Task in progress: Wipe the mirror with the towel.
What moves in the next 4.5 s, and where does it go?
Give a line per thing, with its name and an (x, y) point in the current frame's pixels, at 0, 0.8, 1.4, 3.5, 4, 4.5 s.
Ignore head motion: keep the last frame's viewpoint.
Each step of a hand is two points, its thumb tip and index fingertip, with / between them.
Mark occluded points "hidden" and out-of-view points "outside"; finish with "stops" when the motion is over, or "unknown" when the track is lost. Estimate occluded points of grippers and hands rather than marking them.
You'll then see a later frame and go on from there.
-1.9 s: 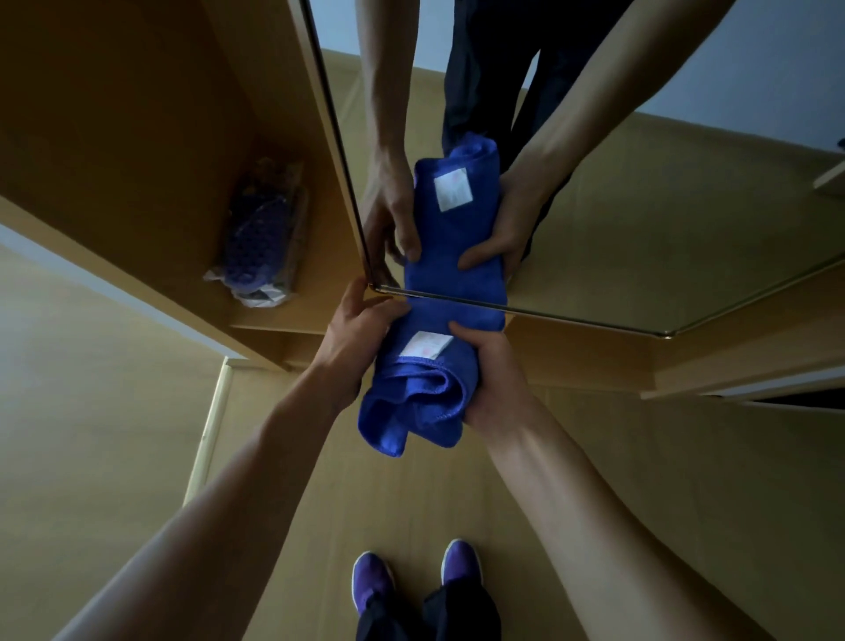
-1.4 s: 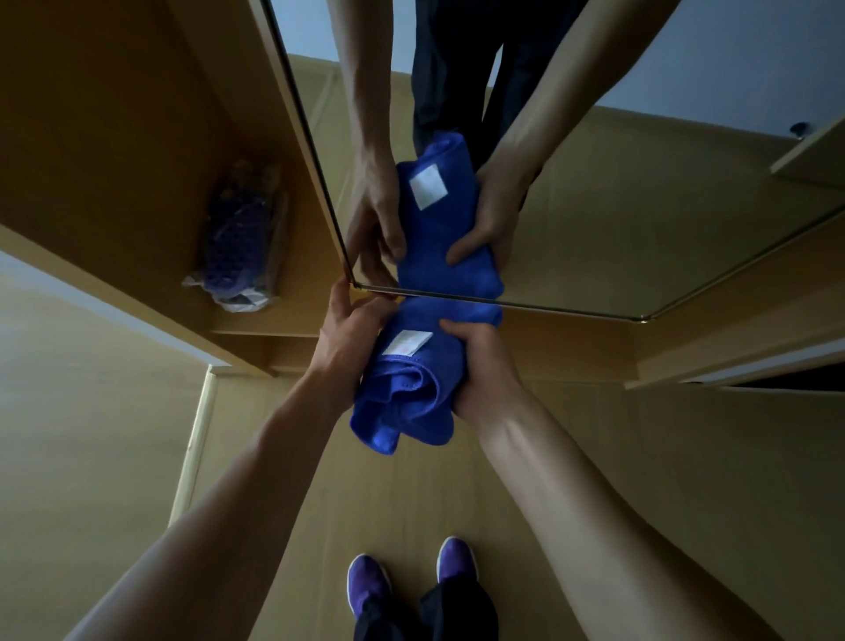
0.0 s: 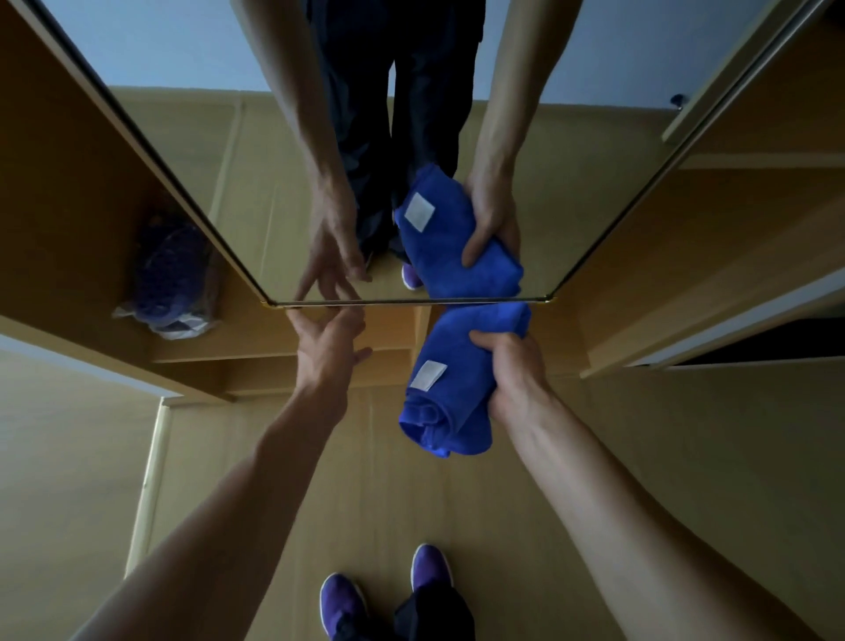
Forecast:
blue towel: (456, 377) (571, 346) (594, 335) (797, 175) (699, 270) outside
framed full-length mirror: (416, 139) (408, 104) outside outside hidden hidden
left hand: (356, 313)/(311, 301) (445, 312)/(436, 302) (618, 296)/(647, 270) outside unknown
right hand: (470, 339)/(474, 322) (575, 325)/(593, 302) (593, 293)/(602, 270) (807, 123)/outside (708, 222)/(730, 153) outside

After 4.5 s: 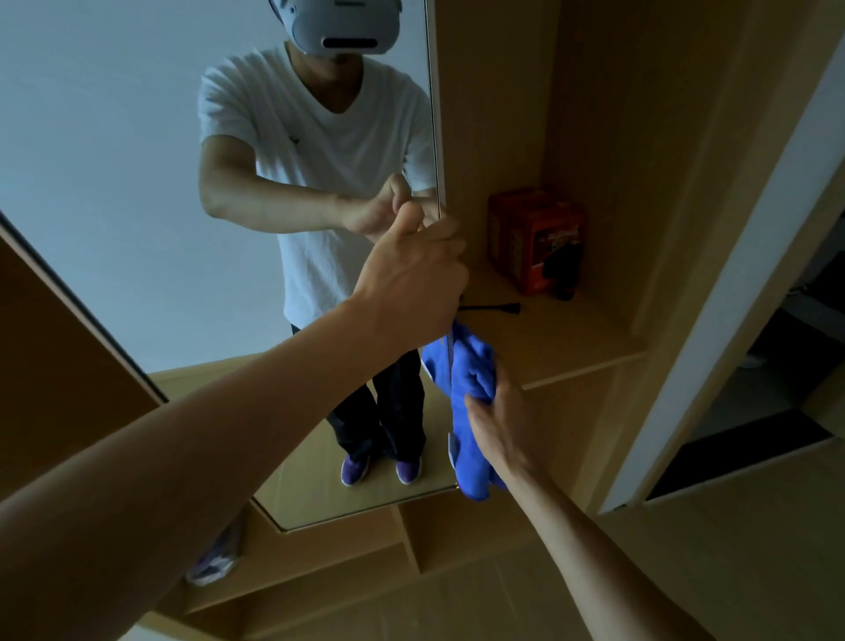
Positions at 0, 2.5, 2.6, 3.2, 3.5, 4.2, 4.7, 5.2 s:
blue towel: (471, 410) (465, 335) (466, 306) (463, 296) (455, 186) (454, 105) (448, 64) (455, 78)
framed full-length mirror: (251, 218) hidden (219, 158) (221, 196) (218, 213) (220, 190) (215, 182) (213, 163)
right hand: (472, 397)/(474, 358) (467, 307)/(467, 277) (462, 275)/(464, 237) (460, 262)/(463, 232) (455, 134)/(462, 57) (456, 45)/outside outside (449, 22)/outside

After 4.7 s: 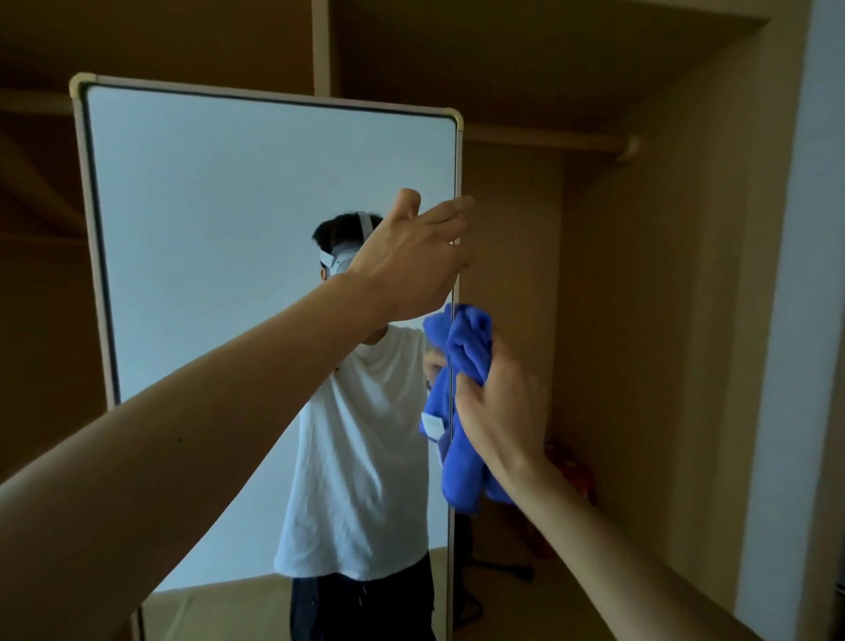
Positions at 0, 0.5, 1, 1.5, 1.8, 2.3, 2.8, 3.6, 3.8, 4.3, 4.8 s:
blue towel: (465, 407) (469, 413) (473, 327) (473, 289) (477, 241) (475, 235) (503, 164) (445, 106) (389, 103) (348, 104) (181, 86)
framed full-length mirror: (284, 443) (289, 426) (294, 414) (292, 387) (291, 375) (290, 378) (292, 371) (294, 350) (289, 346) (289, 338) (268, 342)
left hand: (450, 259)/(460, 256) (450, 240)/(463, 225) (440, 208)/(473, 183) (439, 129)/(461, 92) (421, 125)/(438, 84) (416, 129)/(433, 85) (341, 108)/(346, 75) (265, 93)/(281, 56) (229, 100)/(247, 52) (92, 90)/(107, 51) (48, 103)/(43, 35)
right hand: (470, 373)/(472, 340) (467, 382)/(470, 354) (476, 292)/(476, 278) (474, 245)/(473, 234) (477, 194)/(481, 183) (471, 188)/(472, 171) (483, 129)/(467, 107) (372, 95)/(359, 84) (314, 94)/(303, 81) (268, 87)/(252, 62) (77, 62)/(44, 21)

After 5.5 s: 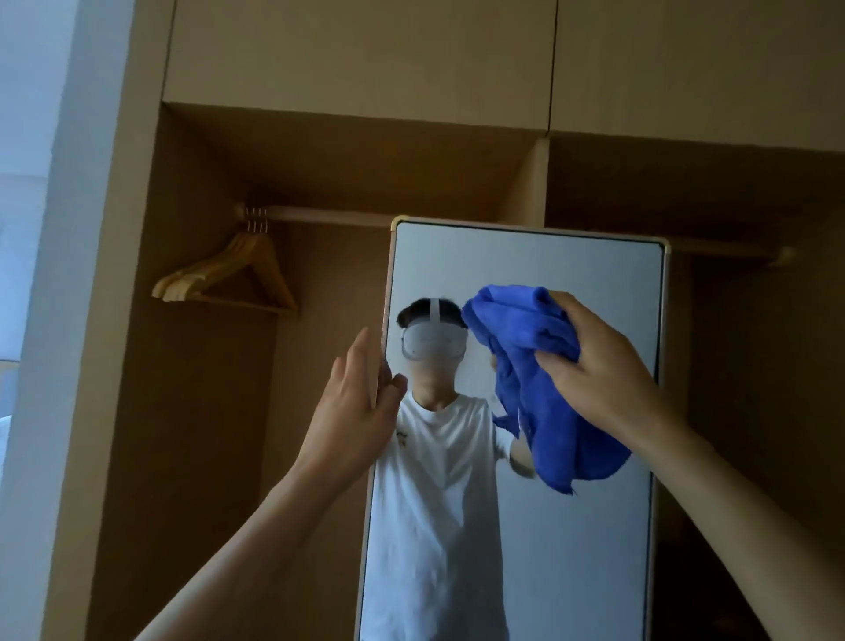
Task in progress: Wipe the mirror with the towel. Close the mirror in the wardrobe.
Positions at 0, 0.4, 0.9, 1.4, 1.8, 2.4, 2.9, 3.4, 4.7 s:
blue towel: (544, 381) (604, 563) (642, 568) (646, 594) (650, 624) outside outside outside outside
framed full-length mirror: (515, 482) (521, 512) (543, 513) (550, 520) (556, 553) (591, 560) (601, 573) (556, 564) (523, 523)
left hand: (393, 381)/(375, 322) (416, 483)/(379, 420) (406, 500)/(365, 437) (422, 489)/(368, 438) (520, 529)/(489, 468) (590, 636)/(554, 540) outside/(545, 581) outside (525, 564)/(504, 585)
right hand: (539, 345)/(527, 298) (594, 514)/(585, 484) (635, 509)/(643, 500) (626, 530)/(632, 495) (638, 564)/(634, 508) (636, 635)/(624, 575) outside/(624, 572) (548, 637)/(553, 545) (520, 523)/(514, 526)

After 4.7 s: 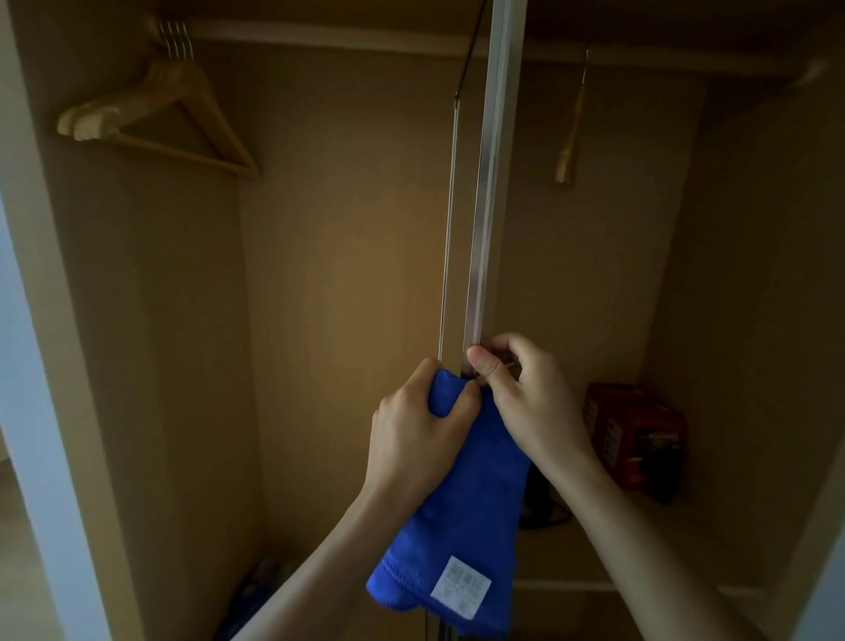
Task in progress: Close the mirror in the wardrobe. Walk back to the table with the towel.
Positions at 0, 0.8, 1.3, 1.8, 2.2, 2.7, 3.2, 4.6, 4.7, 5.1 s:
blue towel: (462, 509) (454, 454) (451, 439) (450, 428) (451, 436) (448, 462) (481, 575) hidden hidden hidden
framed full-length mirror: (467, 337) (467, 309) (462, 304) (461, 299) (461, 300) (427, 332) (427, 332) hidden hidden hidden
left hand: (474, 379)/(456, 398) (463, 337)/(453, 367) (457, 329)/(450, 347) (455, 323)/(448, 340) (455, 328)/(449, 345) (439, 359)/(441, 376) (482, 504)/(484, 498) unknown
right hand: (473, 348)/(468, 351) (463, 323)/(464, 324) (456, 317)/(457, 317) (456, 315)/(457, 324) (457, 320)/(458, 329) (457, 386)/(459, 387) (488, 488)/(507, 481) unknown

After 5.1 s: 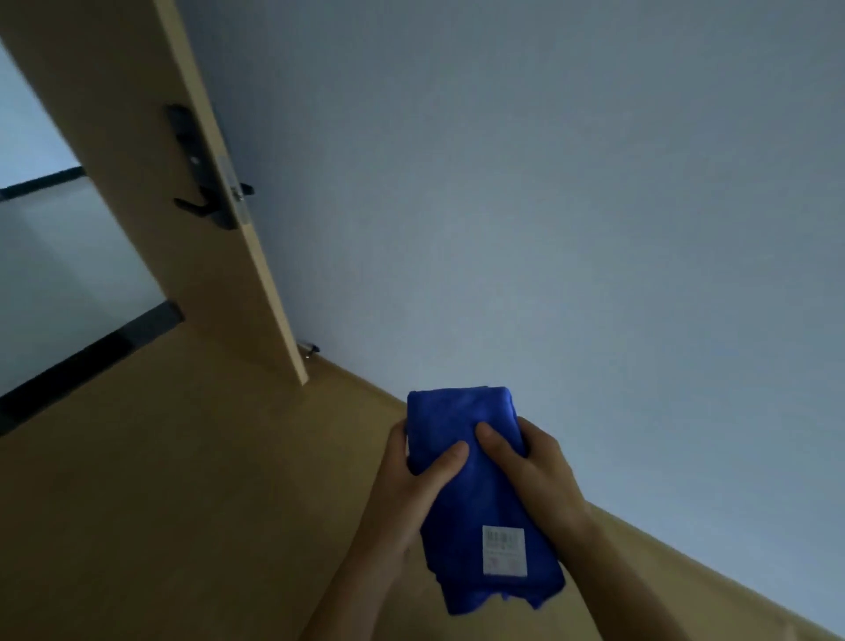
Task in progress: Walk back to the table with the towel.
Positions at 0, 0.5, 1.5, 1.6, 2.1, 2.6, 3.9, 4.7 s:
blue towel: (478, 497) (742, 582) outside outside outside hidden hidden hidden
left hand: (468, 444)/(438, 414) (755, 519)/(704, 475) outside outside outside unknown
right hand: (479, 426)/(477, 436) (781, 511)/(759, 519) outside outside outside unknown

